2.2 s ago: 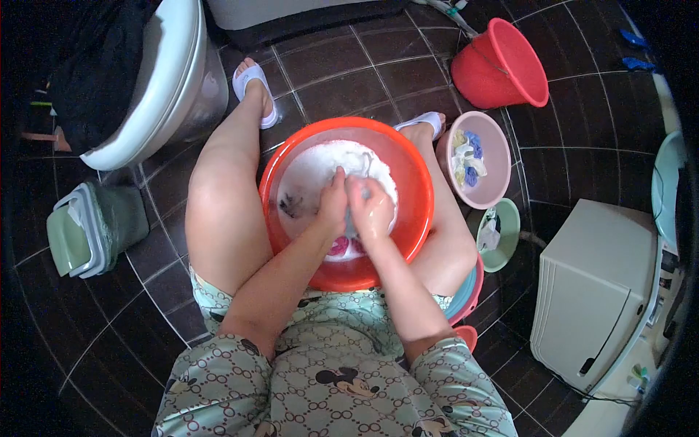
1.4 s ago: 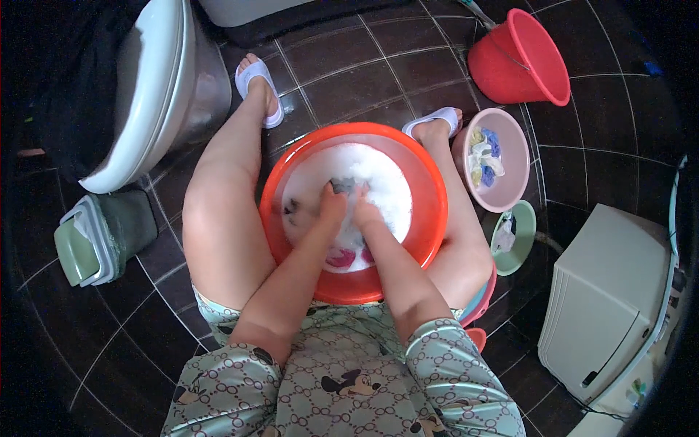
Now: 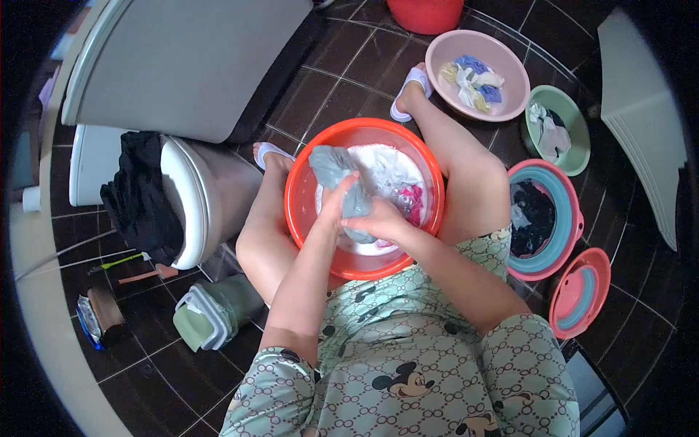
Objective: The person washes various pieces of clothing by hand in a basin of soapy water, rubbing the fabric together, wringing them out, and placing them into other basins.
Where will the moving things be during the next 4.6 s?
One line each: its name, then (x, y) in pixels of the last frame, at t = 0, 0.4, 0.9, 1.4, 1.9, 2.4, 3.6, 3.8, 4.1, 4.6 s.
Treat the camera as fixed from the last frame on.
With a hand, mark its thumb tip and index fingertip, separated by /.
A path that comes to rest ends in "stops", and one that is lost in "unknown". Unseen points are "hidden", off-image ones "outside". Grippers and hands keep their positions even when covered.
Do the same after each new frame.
gray garment: (342, 184) (349, 172) (334, 188) (344, 198) (351, 192) (339, 169) (357, 207) (348, 212) (351, 227) (351, 224)
left hand: (355, 173)/(354, 170) (357, 181)/(330, 170) (304, 181)/(331, 176) (331, 196)/(350, 159) (332, 182)/(350, 158) (352, 167)/(353, 170) (310, 178)/(335, 190) (304, 194)/(338, 187) (303, 177)/(343, 155) (349, 175)/(343, 164)
right hand: (346, 222)/(353, 201) (354, 215)/(360, 194) (334, 191)/(326, 190) (357, 198)/(336, 192) (373, 201)/(335, 191) (330, 216)/(336, 218) (358, 178)/(337, 189) (358, 183)/(327, 180) (361, 211)/(332, 207) (332, 211)/(330, 220)

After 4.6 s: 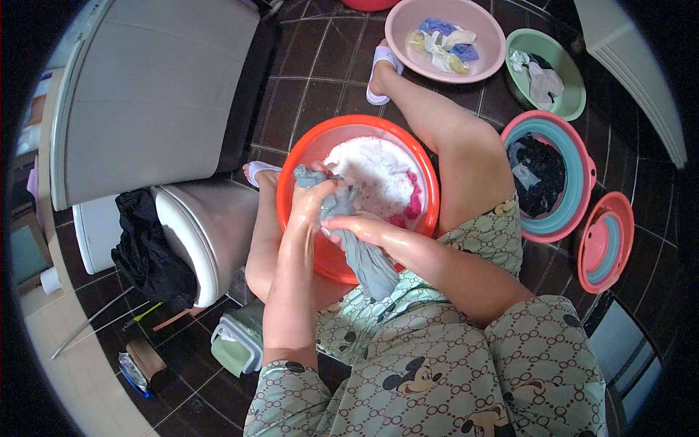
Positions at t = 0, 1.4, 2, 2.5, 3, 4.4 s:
gray garment: (348, 229) (357, 246) (344, 246) (353, 238) (363, 160) outside
left hand: (334, 181)/(326, 171) (286, 189)/(297, 205) (324, 164)/(323, 183) (330, 159)/(329, 179) (286, 117)/(318, 115) (343, 195)/(330, 188)
right hand: (326, 222)/(327, 230) (342, 222)/(326, 232) (319, 230)/(325, 231) (337, 215)/(342, 210) (350, 169)/(347, 149) (367, 173)/(363, 154)

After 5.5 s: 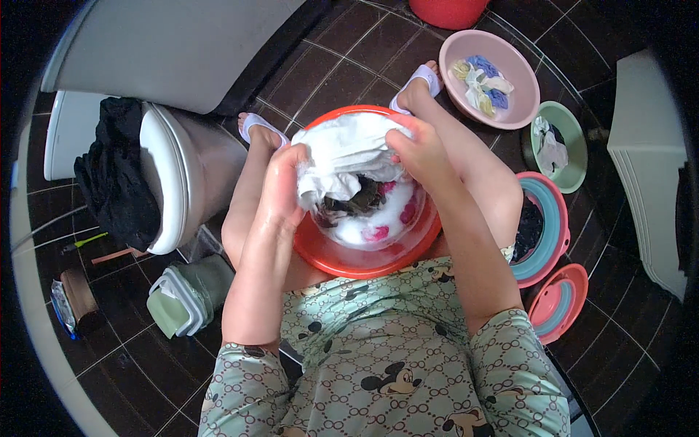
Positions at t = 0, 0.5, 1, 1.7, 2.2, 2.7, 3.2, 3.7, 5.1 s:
white garment: (347, 156) (377, 179) (389, 213) stops
light green garment: hidden hidden hidden (332, 159) (322, 158) (348, 166) (358, 184) (341, 161) (338, 172)
left hand: (308, 154)/(320, 137) (388, 206)/(388, 186) (328, 169)/(322, 169) (331, 154)/(337, 152) (284, 148)/(297, 142) (346, 180)/(339, 170) (349, 174)/(350, 182) (334, 152)/(346, 150) (330, 154)/(347, 156)
right hand: (387, 134)/(381, 125) (367, 162)/(368, 145) (380, 190)/(385, 186) (372, 183)/(377, 155) (357, 155)/(362, 138) (361, 176)/(362, 148) (370, 172)/(367, 163) (322, 176)/(329, 175) (338, 170)/(335, 163)

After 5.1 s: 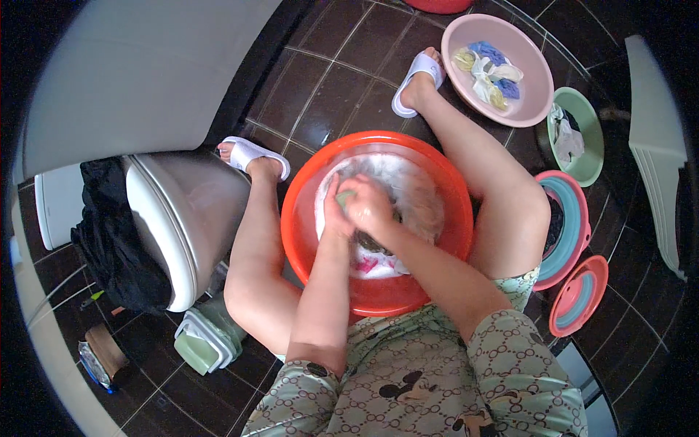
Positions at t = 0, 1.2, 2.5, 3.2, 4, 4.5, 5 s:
light green garment: (346, 199) (371, 195) (375, 207) (380, 225) (370, 226) (361, 228) (340, 234)
left hand: (335, 179)/(354, 179) (367, 205)/(362, 199) (346, 192)/(365, 186) (337, 240)/(327, 220) (268, 243)/(280, 232) (238, 227)/(251, 222) (253, 209)/(256, 204)
right hand: (347, 199)/(342, 190) (379, 194)/(377, 184) (379, 172)/(384, 174) (413, 200)/(406, 186) (479, 188)/(453, 185) (457, 175)/(430, 179) (416, 252)/(404, 227)

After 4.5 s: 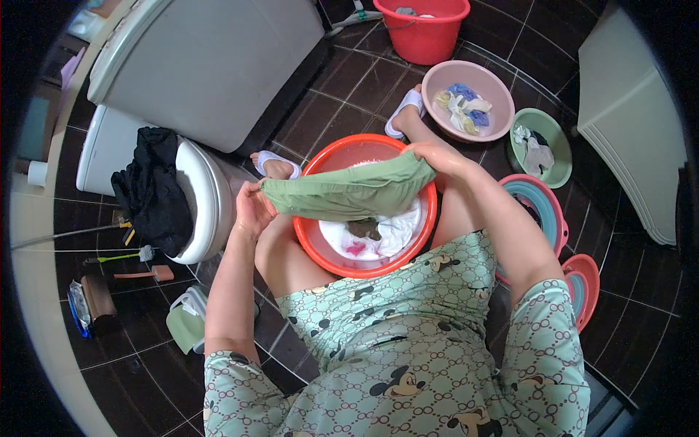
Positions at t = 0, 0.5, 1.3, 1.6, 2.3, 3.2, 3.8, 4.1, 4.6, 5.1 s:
light green garment: (349, 190) (335, 201) (345, 182) (357, 194) (358, 195) (346, 201) (356, 200) (358, 202) (377, 223) (345, 200)
left hand: (264, 182)/(273, 182) (274, 185)/(277, 184) (355, 197)/(340, 185) (342, 212)/(341, 203) (341, 205)/(342, 204) (343, 184)/(355, 184) (330, 179)/(346, 179) (336, 183)/(337, 177) (354, 208)/(361, 215) (339, 181)/(350, 188)
right hand: (416, 155)/(399, 160) (388, 207)/(380, 191) (383, 174)/(369, 193) (365, 180)/(357, 189) (374, 185)/(366, 165) (331, 218)/(331, 210) (359, 189)/(361, 181) (354, 207)/(349, 182) (371, 203)/(373, 205) (343, 203)/(340, 192)

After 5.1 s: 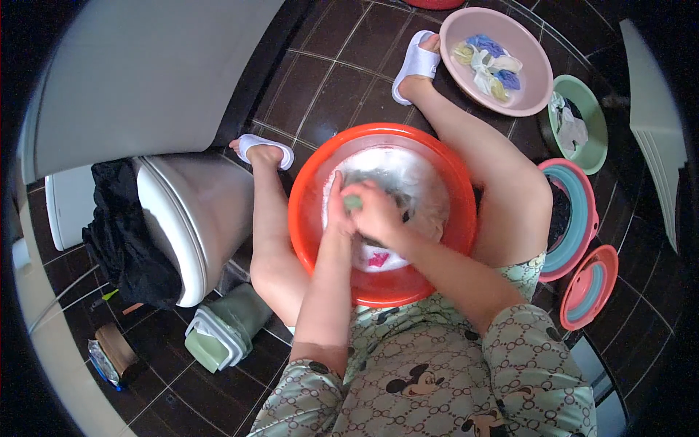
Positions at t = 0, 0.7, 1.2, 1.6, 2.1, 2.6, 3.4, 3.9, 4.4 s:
light green garment: (354, 201) (373, 210) (381, 199) (393, 207) (353, 200) (369, 209) (370, 210) (345, 212) (365, 220)
left hand: (343, 175)/(358, 181) (344, 181)/(361, 177) (352, 199)/(351, 195) (369, 200)/(353, 191) (338, 182)/(359, 176) (334, 182)/(353, 176) (350, 196)/(353, 202) (332, 186)/(353, 183) (341, 189)/(357, 184)
right hand: (353, 208)/(348, 194) (360, 174)/(366, 178) (367, 192)/(369, 184) (377, 182)/(379, 177) (336, 238)/(338, 226) (358, 172)/(364, 175) (366, 189)/(370, 181) (330, 248)/(330, 236) (351, 189)/(357, 188)

